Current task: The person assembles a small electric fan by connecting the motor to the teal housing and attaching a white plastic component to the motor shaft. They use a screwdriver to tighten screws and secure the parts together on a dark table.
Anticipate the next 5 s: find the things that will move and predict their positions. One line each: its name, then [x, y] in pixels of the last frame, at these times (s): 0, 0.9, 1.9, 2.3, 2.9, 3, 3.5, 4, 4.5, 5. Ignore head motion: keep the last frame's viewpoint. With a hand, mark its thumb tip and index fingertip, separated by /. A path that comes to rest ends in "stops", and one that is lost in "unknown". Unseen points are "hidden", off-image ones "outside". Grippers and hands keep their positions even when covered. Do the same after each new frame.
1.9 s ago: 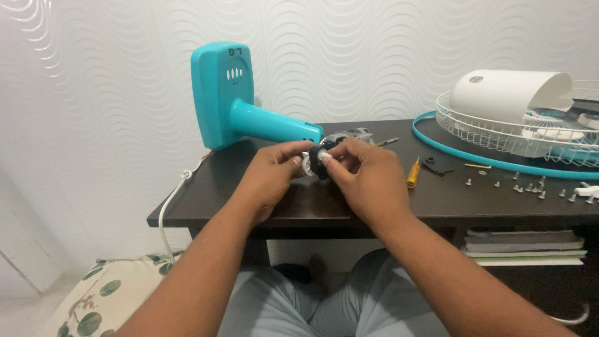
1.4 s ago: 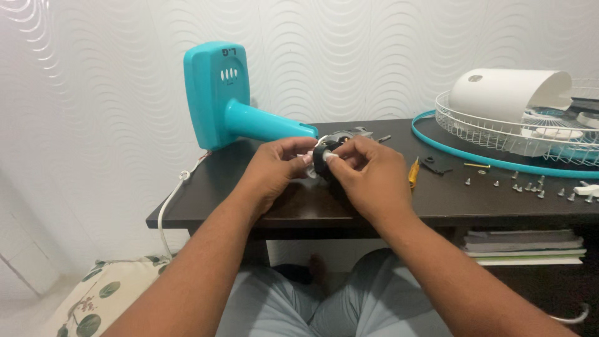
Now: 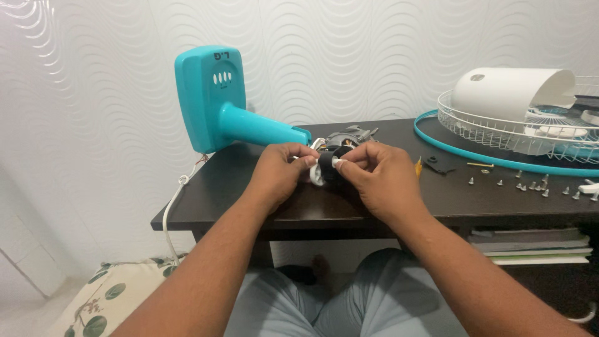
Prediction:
teal fan base with neck: [224, 109] [224, 109] [224, 109] [221, 107] [247, 106] [253, 105] [248, 101] stops
white plastic gear shaft: [336, 163] [334, 163] [341, 157] [336, 158] [333, 163] [331, 163] [328, 156] stops
black plastic gearbox cover: [434, 165] [434, 165] [434, 165] [434, 165] [434, 165] [434, 165] [434, 165] [429, 163] [425, 162] [420, 164]
left hand: [314, 159]/[318, 160] [313, 158]/[319, 161] [304, 148]/[289, 138] [279, 126]/[246, 120] [289, 137]/[284, 116] [291, 136]/[287, 116] [299, 118]/[320, 135] [319, 129]/[332, 148] [324, 136]/[326, 141] [324, 137]/[325, 141]
right hand: [339, 163]/[344, 165] [337, 165]/[341, 165] [323, 174]/[359, 124] [320, 180]/[355, 129] [315, 185]/[354, 136] [313, 183]/[352, 135] [319, 177]/[362, 123] [373, 150]/[383, 141] [421, 174]/[444, 153] [424, 169]/[447, 161]

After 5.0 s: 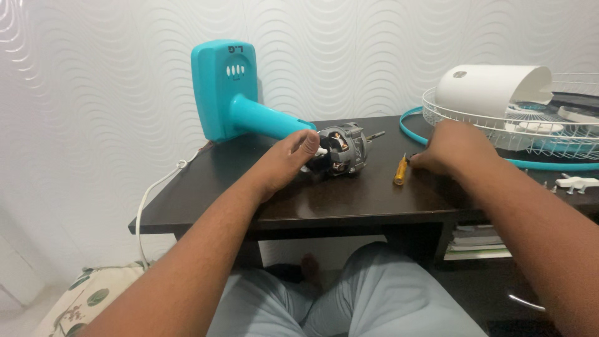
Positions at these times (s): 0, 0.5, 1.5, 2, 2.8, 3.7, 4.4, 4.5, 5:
gray metal fan motor: [341, 151] [340, 150] [337, 143] [336, 139] [344, 141] stops
black plastic gearbox cover: [411, 160] [383, 110] [344, 150] [336, 150] [336, 146] [329, 152] [300, 196] stops
left hand: [316, 134]/[317, 138] [299, 121]/[312, 131] [302, 123]/[318, 140] [301, 120]/[317, 139] [283, 125]/[273, 148] [307, 134]/[306, 145] [297, 134]/[302, 138] [283, 133]/[290, 134] [283, 152]/[279, 154]
right hand: [415, 166]/[437, 157] [391, 112]/[388, 116] [354, 149]/[354, 143] [348, 156]/[350, 136] [349, 150]/[354, 147] [334, 162]/[339, 161] [327, 174]/[328, 176] [323, 181]/[317, 179] [294, 217]/[306, 191]

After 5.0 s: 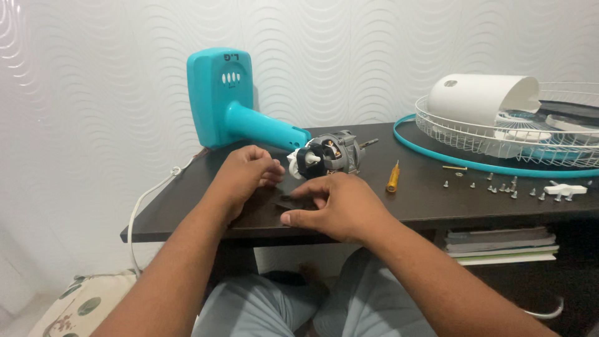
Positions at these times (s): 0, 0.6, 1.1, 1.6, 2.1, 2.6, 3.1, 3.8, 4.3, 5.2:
black plastic gearbox cover: [293, 201] [321, 165] [315, 169] [317, 166] [316, 164] [313, 159] [313, 159] [319, 158] [314, 159] [311, 159]
left hand: [276, 159]/[273, 161] [299, 162]/[303, 174] [309, 178]/[309, 181] [308, 177]/[310, 179] [308, 177]/[310, 180] [308, 174]/[309, 179] [309, 173]/[309, 180] [312, 175]/[312, 180] [307, 174]/[301, 177] [306, 170]/[299, 147]
right hand: [287, 223]/[299, 197] [321, 170]/[320, 165] [325, 169]/[324, 168] [325, 168]/[329, 167] [323, 164]/[328, 169] [319, 173]/[326, 156] [319, 169]/[330, 159] [320, 170]/[327, 166] [318, 174]/[319, 154] [320, 173]/[320, 164]

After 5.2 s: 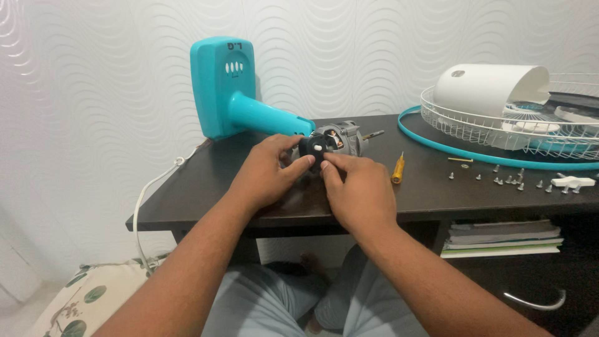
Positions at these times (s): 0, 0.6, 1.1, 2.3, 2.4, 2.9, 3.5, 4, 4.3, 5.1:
right hand: [325, 164]/[325, 155] [323, 171]/[323, 157] [323, 175]/[319, 165] [543, 188]/[561, 180] [550, 189]/[568, 181] [593, 183]/[587, 179] [589, 184]/[582, 180] [592, 186]/[586, 183] [589, 192]/[585, 188] [491, 188]/[503, 180]

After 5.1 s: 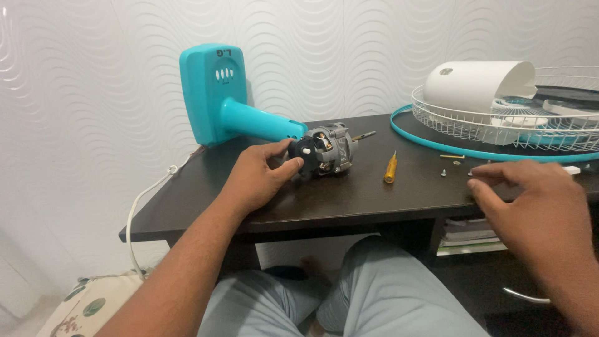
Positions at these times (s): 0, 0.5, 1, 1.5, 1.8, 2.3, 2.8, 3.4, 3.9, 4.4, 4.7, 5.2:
gray metal fan motor: [328, 150] [327, 151] [328, 150] [327, 151] [327, 151] [328, 150] [328, 150] [328, 151] [327, 150] [328, 149] [326, 151] [320, 162]
small silver screw: [444, 173] [444, 173] [444, 173] [444, 173] [444, 173] [444, 173] [444, 173] [444, 173] [444, 173] [406, 170] [347, 181] [300, 139]
right hand: [479, 185]/[489, 178] [449, 195]/[455, 192] [453, 189]/[457, 191] [446, 207]/[446, 190] [448, 211]/[447, 193] [456, 216]/[449, 189] [463, 228]/[451, 189] [465, 229]/[452, 190] [463, 180]/[472, 171] [408, 176]/[414, 176] [349, 187]/[352, 180] [304, 133]/[306, 129]

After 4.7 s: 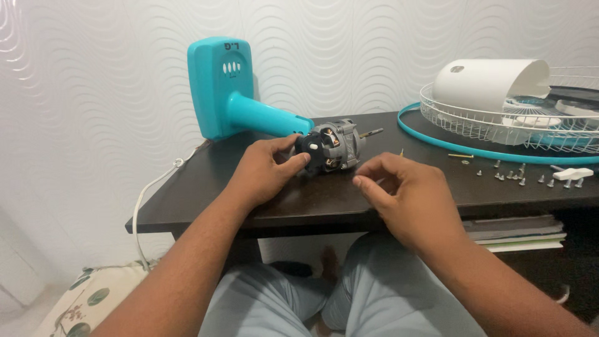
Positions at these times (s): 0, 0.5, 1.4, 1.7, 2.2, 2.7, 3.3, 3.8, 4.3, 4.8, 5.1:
gray metal fan motor: [334, 146] [328, 157] stops
small silver screw: [357, 176] [309, 133] [317, 139] [315, 139] [317, 138] [317, 138] [317, 137] [317, 138] [313, 136] [316, 137] [318, 139]
right hand: [358, 182]/[361, 175] [313, 127]/[315, 124] [321, 144]/[324, 133] [320, 144]/[319, 132] [320, 143]/[321, 134] [321, 144]/[323, 135] [320, 142]/[322, 133] [320, 141]/[327, 137] [316, 140]/[322, 135] [318, 141]/[327, 138] [323, 142]/[324, 136]

